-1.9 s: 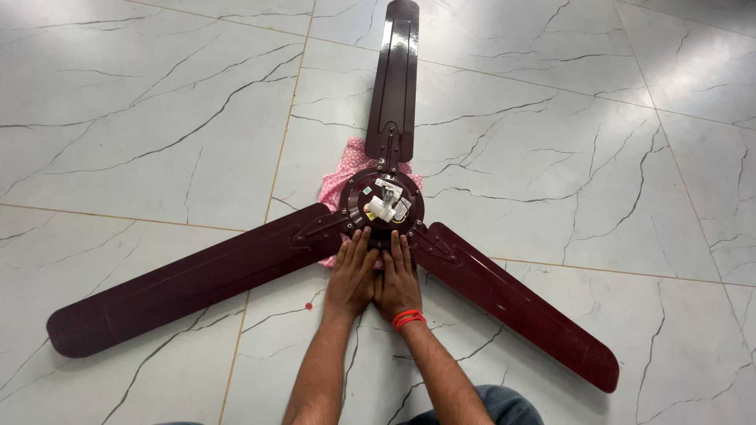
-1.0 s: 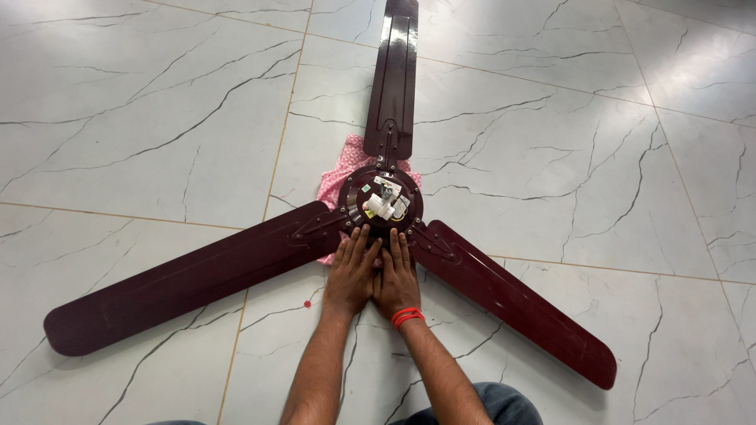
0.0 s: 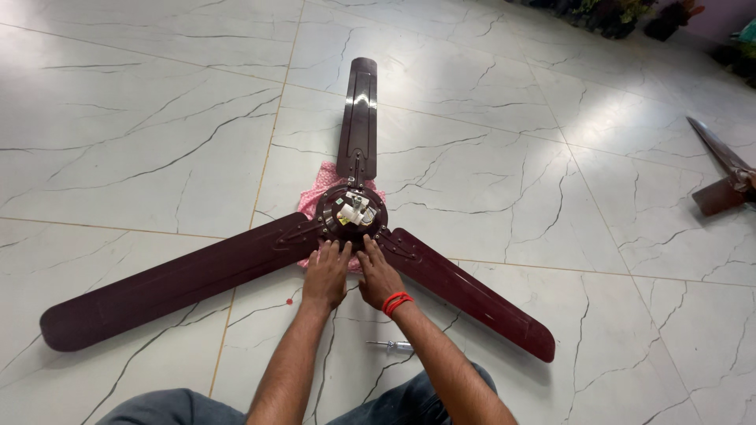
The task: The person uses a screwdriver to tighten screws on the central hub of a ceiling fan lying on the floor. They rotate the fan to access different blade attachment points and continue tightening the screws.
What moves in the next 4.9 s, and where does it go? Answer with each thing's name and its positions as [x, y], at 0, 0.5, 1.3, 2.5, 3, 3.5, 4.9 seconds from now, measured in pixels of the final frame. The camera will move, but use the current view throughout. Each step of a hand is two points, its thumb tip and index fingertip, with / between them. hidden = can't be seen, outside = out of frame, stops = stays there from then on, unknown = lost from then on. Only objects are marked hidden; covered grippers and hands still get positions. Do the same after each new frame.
clear screwdriver with red cap: [397, 346] [397, 346] hidden [348, 246] [397, 242] [413, 235] [393, 231]
left hand: [338, 276]/[347, 242] [340, 269]/[355, 229] [339, 285]/[345, 240] [347, 252]/[343, 228] [333, 275]/[326, 237] [332, 282]/[325, 244] [318, 276]/[308, 236]
right hand: [361, 281]/[359, 250] [355, 271]/[355, 233] [386, 358]/[385, 346] [358, 262]/[363, 254] [384, 247]/[401, 233] [410, 233]/[416, 227] [394, 233]/[403, 222]

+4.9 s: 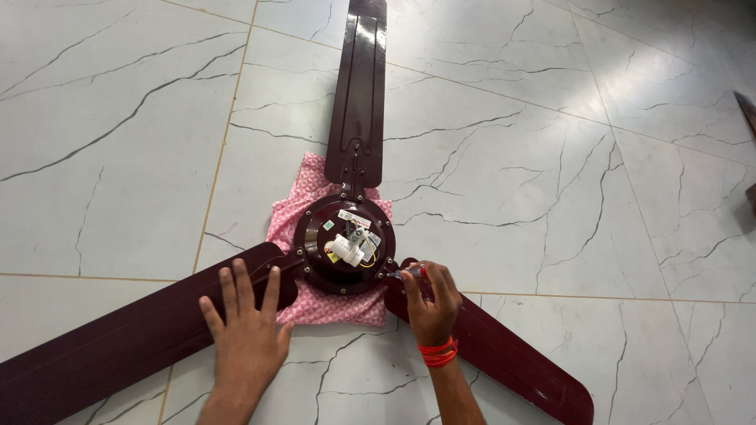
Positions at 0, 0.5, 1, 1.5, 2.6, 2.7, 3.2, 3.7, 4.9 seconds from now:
left hand: [290, 326]/[274, 266] [284, 328]/[256, 271] [322, 368]/[321, 299] [283, 337]/[281, 275] [281, 342]/[277, 278] [284, 342]/[279, 279] [283, 342]/[279, 279] [284, 341]/[281, 279] [302, 347]/[304, 285]
right hand: [404, 272]/[420, 260] [401, 273]/[409, 252] [395, 272]/[410, 257] [397, 275]/[406, 261] [393, 267]/[404, 252] [394, 267]/[404, 253] [395, 266]/[404, 256] [401, 266]/[413, 257] [396, 272]/[405, 257]

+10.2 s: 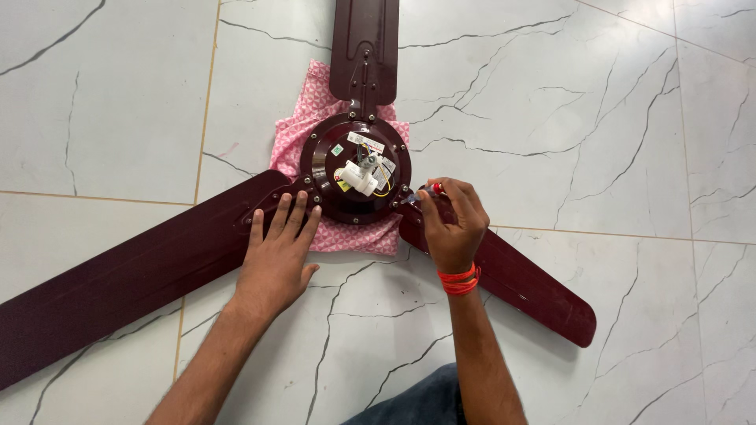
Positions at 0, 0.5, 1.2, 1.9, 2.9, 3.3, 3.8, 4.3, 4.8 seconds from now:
clear screwdriver with red cap: [418, 195] [422, 196] [431, 195] [434, 189] [432, 189] [430, 188] [435, 189] stops
right hand: [423, 192]/[434, 179] [422, 197]/[431, 185] [440, 197]/[445, 176] [442, 187]/[451, 165] [428, 189]/[437, 174] [431, 190]/[445, 166] [436, 189]/[442, 174] [435, 185]/[451, 170] [434, 186]/[452, 172]

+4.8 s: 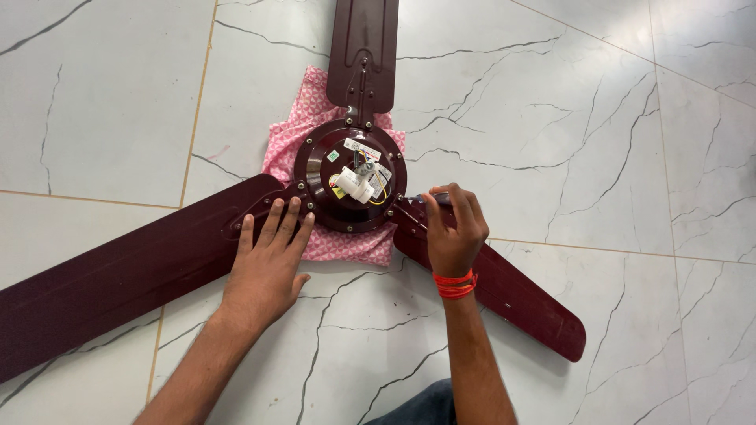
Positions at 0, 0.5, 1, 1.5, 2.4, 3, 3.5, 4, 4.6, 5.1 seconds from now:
clear screwdriver with red cap: [430, 198] [435, 196] [430, 198] [425, 200] [426, 198] [425, 202] [353, 217] [324, 207] [330, 212] [328, 215]
left hand: [306, 278]/[307, 217] [305, 278]/[308, 216] [306, 278]/[309, 216] [304, 278]/[309, 215] [306, 278]/[308, 216] [310, 258]/[307, 203] [280, 249]/[264, 188] [268, 261]/[262, 195] stops
right hand: [425, 194]/[442, 181] [428, 193]/[450, 184] [422, 195]/[443, 184] [421, 199]/[435, 187] [426, 198]/[441, 175] [425, 204]/[440, 188] [361, 224]/[374, 202] [328, 209]/[337, 192] [334, 218]/[345, 195] [337, 222]/[348, 198]

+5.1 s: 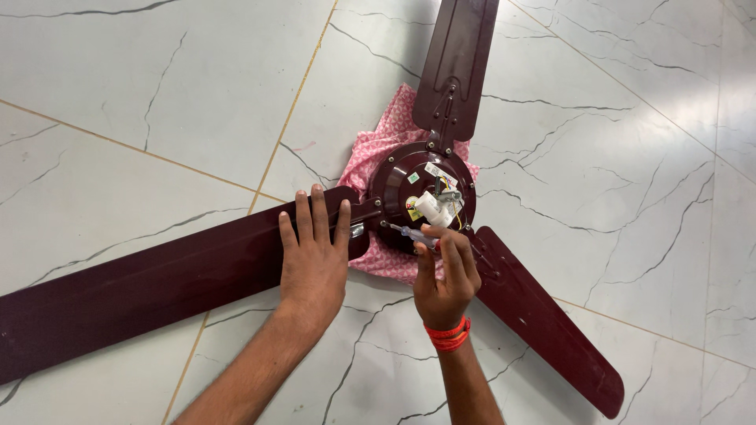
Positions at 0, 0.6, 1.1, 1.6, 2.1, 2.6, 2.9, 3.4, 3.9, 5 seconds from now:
right hand: [419, 243]/[441, 223] [412, 243]/[433, 225] [406, 244]/[424, 226] [407, 242]/[418, 227] [404, 243]/[423, 228] [414, 243]/[420, 226] [421, 240]/[432, 222] [424, 237]/[437, 216] [422, 238]/[437, 220] [421, 240]/[441, 221]

